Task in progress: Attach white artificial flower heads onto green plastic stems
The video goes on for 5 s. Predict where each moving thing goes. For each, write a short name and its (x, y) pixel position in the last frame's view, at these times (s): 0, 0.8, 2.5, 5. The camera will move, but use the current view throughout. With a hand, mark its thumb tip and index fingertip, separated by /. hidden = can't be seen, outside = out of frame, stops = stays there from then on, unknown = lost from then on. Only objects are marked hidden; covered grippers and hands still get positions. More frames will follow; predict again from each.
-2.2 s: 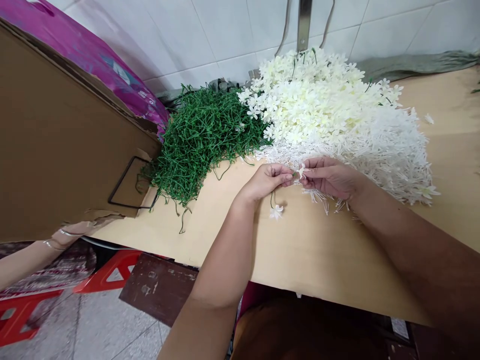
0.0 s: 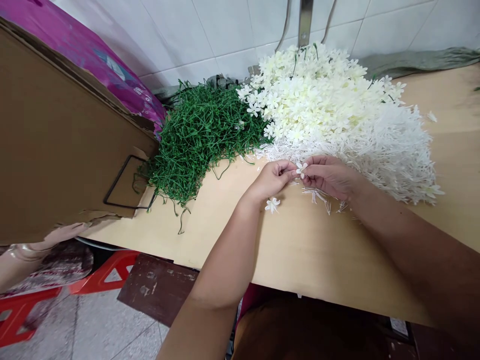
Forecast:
green plastic stem with white flower: (275, 196) (275, 200) (284, 197) hidden
left hand: (302, 173)/(297, 177) (295, 177)/(297, 182) (310, 169)/(298, 180) (296, 158)/(295, 158)
right hand: (297, 174)/(308, 170) (297, 181)/(309, 174) (302, 176)/(310, 174) (256, 139)/(249, 139)

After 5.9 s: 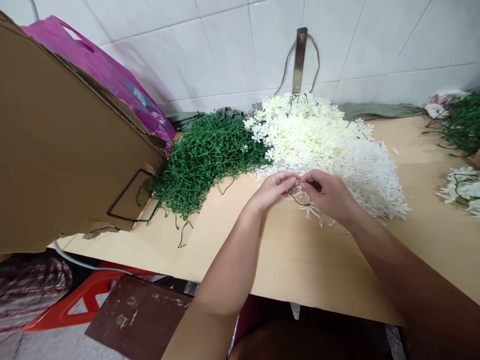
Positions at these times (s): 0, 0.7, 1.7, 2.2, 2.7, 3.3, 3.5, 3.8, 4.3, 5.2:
green plastic stem: (295, 197) (293, 182) (304, 192) (296, 192) (295, 208) (296, 213) stops
white flower head: hidden hidden hidden hidden hidden hidden hidden (284, 154) (300, 186) (306, 192)
white plastic stamen piece: hidden hidden hidden hidden (336, 182) (344, 179) (344, 178) (341, 177) (322, 184) (313, 189)
left hand: (299, 179)/(300, 180) (299, 180)/(295, 178) (310, 181)/(304, 184) (306, 177)/(298, 188) (314, 191)/(303, 201) (291, 160)/(289, 160) (291, 159)/(289, 161) (287, 159)/(286, 156) (306, 181)/(295, 188) (313, 187)/(300, 189)
right hand: (303, 185)/(301, 186) (295, 205)/(295, 200) (296, 203)/(293, 208) (321, 182)/(319, 180) (332, 177)/(331, 180) (337, 174)/(338, 177) (338, 173)/(338, 175) (335, 175)/(332, 177) (317, 184)/(322, 187) (307, 191)/(312, 191)

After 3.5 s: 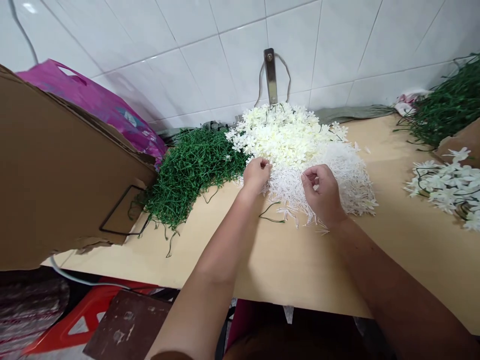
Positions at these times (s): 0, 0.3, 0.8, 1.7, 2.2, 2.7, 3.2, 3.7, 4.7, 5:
white flower head: hidden (260, 161) (272, 191) (278, 196) (275, 192) (277, 196) (278, 196) (278, 197) (287, 195) (275, 206)
white plastic stamen piece: (311, 181) (307, 181) (290, 188) (284, 193) (317, 167) (283, 194) (282, 194) (282, 195) hidden hidden
left hand: (270, 165)/(268, 167) (263, 166)/(261, 163) (277, 186)/(269, 193) (281, 191)/(274, 194) (278, 188)/(269, 193) (281, 194)/(274, 196) (283, 194)/(274, 197) (283, 194)/(274, 197) (277, 197)/(277, 200) (271, 203)/(274, 204)
right hand: (304, 177)/(305, 178) (302, 178)/(300, 180) (286, 188)/(290, 191) (278, 195)/(284, 195) (312, 171)/(311, 172) (283, 195)/(282, 198) (282, 194)/(281, 197) (282, 195)/(281, 198) (281, 193)/(288, 194) (272, 210)/(281, 208)

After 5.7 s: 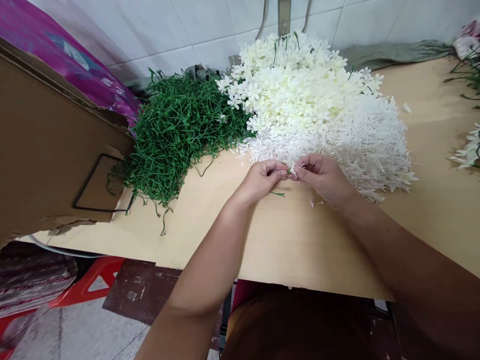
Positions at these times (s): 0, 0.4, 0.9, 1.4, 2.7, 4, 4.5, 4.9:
green plastic stem: (276, 188) (278, 189) (279, 191) (279, 186) (278, 187) (278, 201) stops
white flower head: (293, 170) (290, 172) (286, 174) (294, 165) (294, 167) (304, 217) stops
white plastic stamen piece: hidden hidden hidden hidden hidden (334, 136) (329, 145) (304, 156)
left hand: (288, 174)/(287, 174) (285, 176)/(286, 178) (283, 178)/(284, 180) (292, 169)/(290, 176) (296, 168)/(288, 181) (274, 152)/(275, 156) (274, 128)/(274, 126) (281, 146)/(273, 149)
right hand: (289, 172)/(296, 171) (291, 174)/(293, 174) (291, 175)/(293, 176) (289, 168)/(296, 167) (292, 169)/(299, 168) (332, 138)/(328, 137) (325, 143)/(324, 149) (303, 155)/(305, 157)

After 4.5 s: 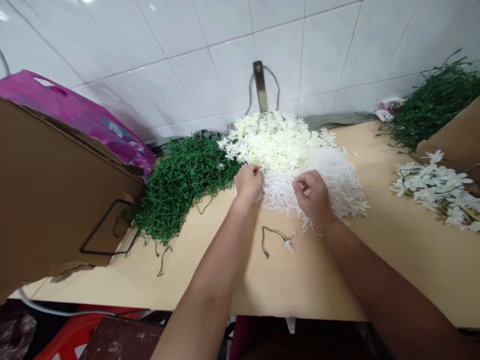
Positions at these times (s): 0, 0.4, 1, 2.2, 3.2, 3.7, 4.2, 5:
green plastic stem: (268, 232) (268, 232) (268, 232) (268, 232) (268, 227) (263, 222) (264, 224) (263, 227)
white flower head: (289, 244) (289, 244) (289, 244) (289, 244) (281, 229) (273, 221) (276, 224) (276, 230)
white flower head: hidden (264, 188) (275, 198) (280, 205) (271, 206) (271, 204) (271, 207) (266, 207)
white plastic stamen piece: (299, 185) (281, 194) (280, 197) hidden hidden hidden hidden hidden
left hand: (261, 172)/(261, 171) (265, 188)/(259, 190) (277, 200)/(273, 199) (268, 230)/(274, 227) (272, 209)/(267, 210) stops
right hand: (296, 184)/(296, 188) (280, 194)/(283, 195) (282, 197)/(281, 200) (277, 201)/(279, 202) (268, 207)/(275, 205) (268, 206)/(275, 204) (268, 208)/(274, 207) (267, 207)/(271, 209)

